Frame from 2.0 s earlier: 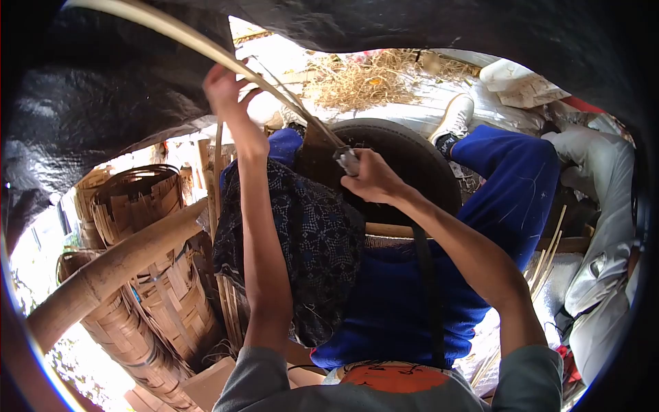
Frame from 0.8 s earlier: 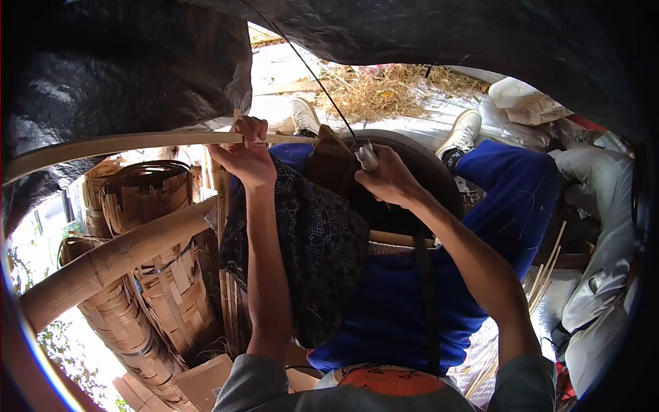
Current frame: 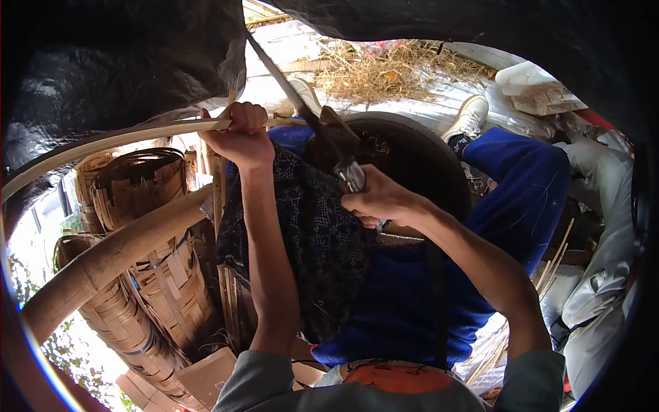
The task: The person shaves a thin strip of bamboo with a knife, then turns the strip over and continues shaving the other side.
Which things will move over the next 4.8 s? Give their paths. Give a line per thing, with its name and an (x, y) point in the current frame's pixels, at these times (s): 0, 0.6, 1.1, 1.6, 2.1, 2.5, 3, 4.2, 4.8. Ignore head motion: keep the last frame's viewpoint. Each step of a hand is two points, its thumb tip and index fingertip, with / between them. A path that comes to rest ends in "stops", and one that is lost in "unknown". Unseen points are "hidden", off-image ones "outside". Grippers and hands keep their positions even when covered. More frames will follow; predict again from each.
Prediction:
long knife with metal handle: (309, 115) (309, 125) (306, 111) (319, 128) (317, 129) (323, 132) (339, 136) (355, 111) (320, 118)
left hand: (194, 115)/(232, 133) (199, 118)/(239, 136) (199, 116)/(235, 136) (198, 115)/(235, 134) (192, 122)/(230, 135) (191, 119)/(230, 133) (193, 120)/(233, 132) (185, 137)/(221, 134) (182, 134)/(222, 130)
right hand: (346, 203)/(352, 195) (348, 190)/(354, 182) (339, 188)/(349, 183) (350, 195)/(353, 191) (353, 195)/(355, 190) (354, 195)/(358, 191) (365, 182)/(370, 178) (383, 168)/(388, 164) (357, 182)/(363, 179)

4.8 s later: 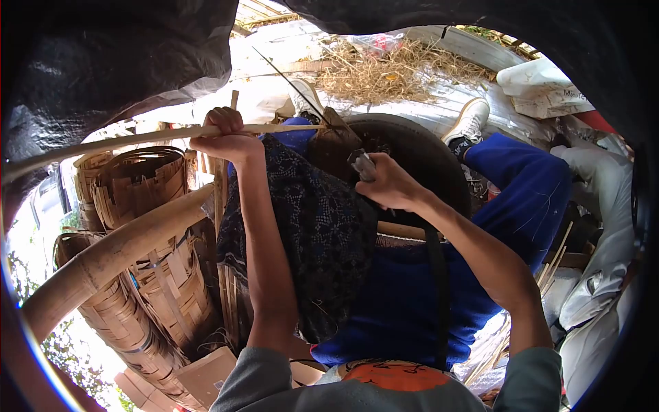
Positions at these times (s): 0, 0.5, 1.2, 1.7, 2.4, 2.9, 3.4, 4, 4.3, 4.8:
long bamboo strip: (180, 133) (187, 141) (191, 134) (196, 125) (195, 125) (197, 123) (193, 116) (195, 117) stops
long knife with metal handle: (323, 119) (302, 135) (305, 137) (318, 118) (312, 134) (310, 118) (324, 142) (325, 119) (346, 144) (324, 113)
left hand: (185, 133)/(225, 130) (187, 144)/(225, 138) (197, 131)/(231, 131) (198, 127)/(230, 124) (198, 131)/(228, 125) (195, 133)/(229, 122) (200, 127)/(229, 123) (195, 128)/(227, 122) stops
right hand: (359, 184)/(365, 180) (337, 201)/(345, 194) (339, 201)/(341, 196) (350, 188)/(354, 183) (345, 195)/(349, 194) (344, 190)/(350, 188) (355, 200)/(359, 198) (362, 182)/(366, 179) (366, 195)/(368, 190) (350, 188)/(358, 183)

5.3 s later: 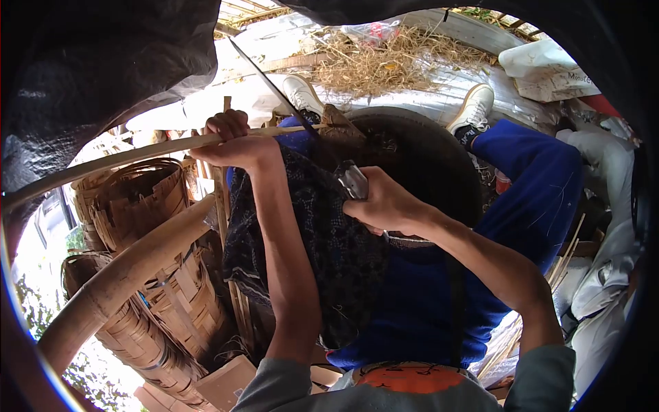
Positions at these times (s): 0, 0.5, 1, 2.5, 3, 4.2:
long bamboo strip: (183, 144) (173, 134) (165, 164) (108, 201) (123, 205) (131, 199)
long knife with metal handle: (309, 128) (353, 95) (324, 111) (390, 159) (335, 173) (300, 146)
left hand: (180, 150)/(225, 142) (184, 124)/(225, 134) (183, 144)/(218, 153) (77, 209)/(123, 202) (68, 220)/(127, 197) (95, 171)/(134, 193)
right hand: (351, 210)/(358, 207) (377, 175)/(384, 171) (367, 194)/(369, 188) (413, 241)/(420, 236) (371, 248)/(375, 228) (356, 250)/(353, 227)

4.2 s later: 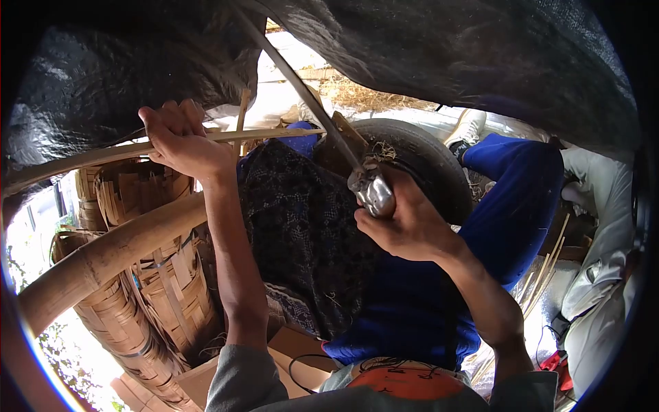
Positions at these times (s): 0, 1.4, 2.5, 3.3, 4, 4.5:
long bamboo strip: (170, 144) (186, 124) (185, 102) (167, 85) (174, 80) (162, 105)
long knife with metal handle: (325, 122) (340, 134) (319, 88) (322, 104) (350, 113) (361, 134)
left hand: (143, 112)/(174, 140) (194, 89)/(216, 124) (220, 72)/(236, 110) (228, 59)/(238, 99) (215, 53)/(229, 90) (119, 68)/(150, 98)
right hand: (364, 211)/(362, 191) (371, 214)/(368, 200) (349, 177)/(358, 172) (351, 206)/(351, 203) (380, 211)/(380, 203) (384, 229)/(388, 223)

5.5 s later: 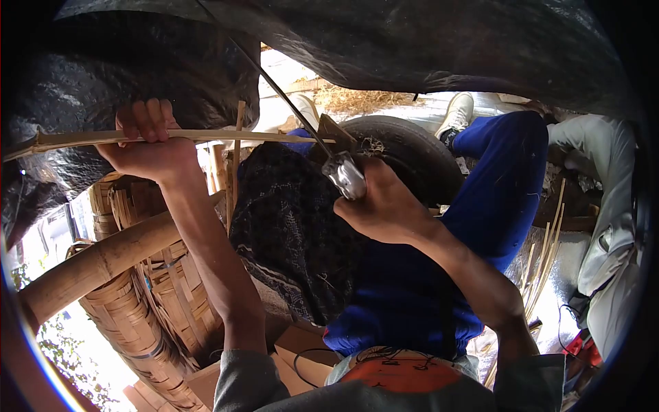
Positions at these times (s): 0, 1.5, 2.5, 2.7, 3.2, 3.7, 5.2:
long bamboo strip: (175, 135) (192, 124) (188, 125) (190, 124) (192, 123) (188, 123) (177, 150)
long knife with metal handle: (303, 121) (336, 143) (321, 139) (302, 115) (324, 111) (317, 122) (347, 117)
left hand: (93, 130)/(131, 139) (82, 145)/(134, 126) (87, 149)/(140, 134) (88, 149)/(143, 131) (90, 142)/(144, 129) (87, 146)/(141, 127) (112, 147)/(145, 153)
right hand: (339, 190)/(340, 159) (362, 201)/(373, 188) (357, 194)/(359, 187) (352, 178)/(356, 164) (359, 177)/(361, 173) (350, 193)/(350, 186) (380, 171)/(383, 167)

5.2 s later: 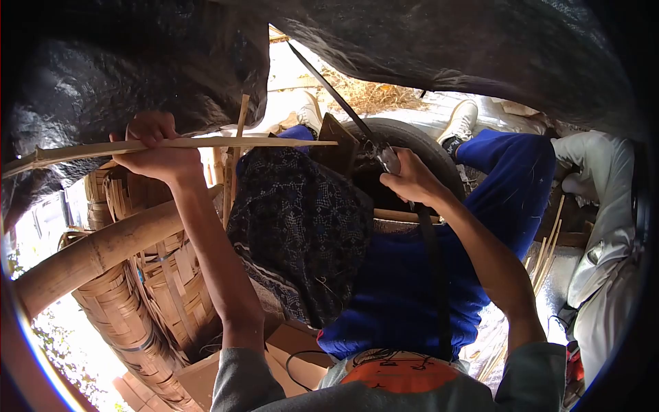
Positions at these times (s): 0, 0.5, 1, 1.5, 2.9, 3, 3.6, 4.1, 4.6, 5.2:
long bamboo strip: (180, 143) (184, 127) (191, 115) (200, 121) (199, 123) (202, 119) (191, 120) (191, 116) (196, 102) (201, 101)
long knife with metal handle: (356, 119) (339, 130) (331, 116) (333, 117) (343, 128) (341, 111) (354, 129) (350, 116) (342, 119) (339, 125)
left hand: (111, 137)/(146, 145) (126, 102)/(168, 131) (143, 80)/(174, 111) (145, 93)/(174, 127) (140, 98)/(177, 121) (144, 89)/(178, 115) (139, 92)/(172, 114) (138, 88)/(174, 119) (143, 70)/(179, 105) (144, 68)/(178, 104)
right hand: (386, 177)/(388, 173) (372, 184)/(380, 179) (366, 178)/(374, 178) (366, 186)/(367, 181) (380, 178)/(380, 178) (376, 174)/(378, 172) (383, 174)/(383, 170) (389, 164)/(393, 157) (381, 164)/(382, 156) (374, 174)/(371, 168)

